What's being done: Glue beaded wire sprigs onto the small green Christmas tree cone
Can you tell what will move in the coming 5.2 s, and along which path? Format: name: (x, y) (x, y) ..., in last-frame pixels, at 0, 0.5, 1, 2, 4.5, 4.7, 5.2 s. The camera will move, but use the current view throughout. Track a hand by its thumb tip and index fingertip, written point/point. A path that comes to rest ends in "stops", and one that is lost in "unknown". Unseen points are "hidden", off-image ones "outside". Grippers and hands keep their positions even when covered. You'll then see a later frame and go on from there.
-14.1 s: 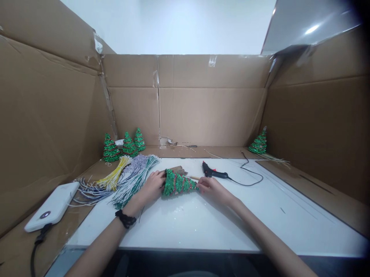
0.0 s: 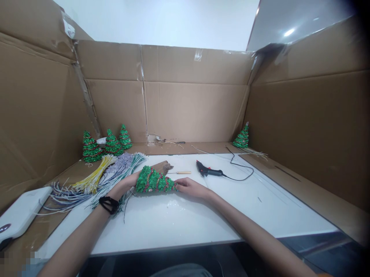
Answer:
wooden-handled awl: (181, 173) (181, 173) (181, 173) (181, 173) (188, 173) (189, 175) (188, 177)
right hand: (176, 187)/(170, 190) (176, 186)/(170, 189) (176, 185)/(172, 188) (177, 185)/(173, 187) (183, 170)/(183, 174) (181, 174)/(181, 180) (181, 176)/(179, 185)

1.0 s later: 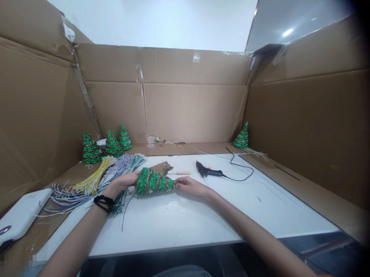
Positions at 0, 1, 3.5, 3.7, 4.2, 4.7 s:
wooden-handled awl: (181, 173) (181, 173) (187, 174) (188, 175) (188, 177) (187, 181)
left hand: (147, 183)/(154, 176) (151, 181)/(156, 175) (153, 173)/(156, 170) (153, 177)/(155, 170) (153, 175)/(154, 171) (153, 172)/(155, 168)
right hand: (176, 186)/(171, 189) (177, 185)/(172, 188) (182, 171)/(183, 175) (181, 174)/(181, 181) (180, 177)/(178, 186) (180, 179)/(179, 189)

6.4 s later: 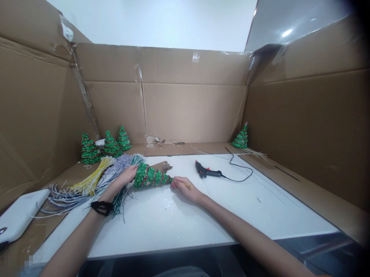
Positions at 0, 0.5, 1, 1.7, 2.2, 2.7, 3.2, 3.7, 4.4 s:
wooden-handled awl: (183, 183) (182, 182) (181, 183) (180, 184) (181, 185) (181, 185) (184, 181) (187, 180) (200, 170)
right hand: (176, 180)/(177, 190) (175, 179)/(174, 189) (174, 181)/(173, 190) (174, 182)/(174, 190) (174, 183)/(175, 191) (174, 182)/(175, 190) (177, 179)/(176, 189) (179, 177)/(179, 185) (193, 163)/(194, 168)

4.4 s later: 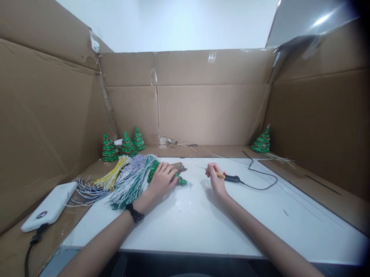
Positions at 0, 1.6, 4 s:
wooden-handled awl: (216, 173) (193, 181) (193, 181)
left hand: (177, 176)/(179, 172) (152, 159)/(155, 160) (107, 188)/(107, 192)
right hand: (209, 165)/(209, 171) (235, 162)/(237, 162) unknown

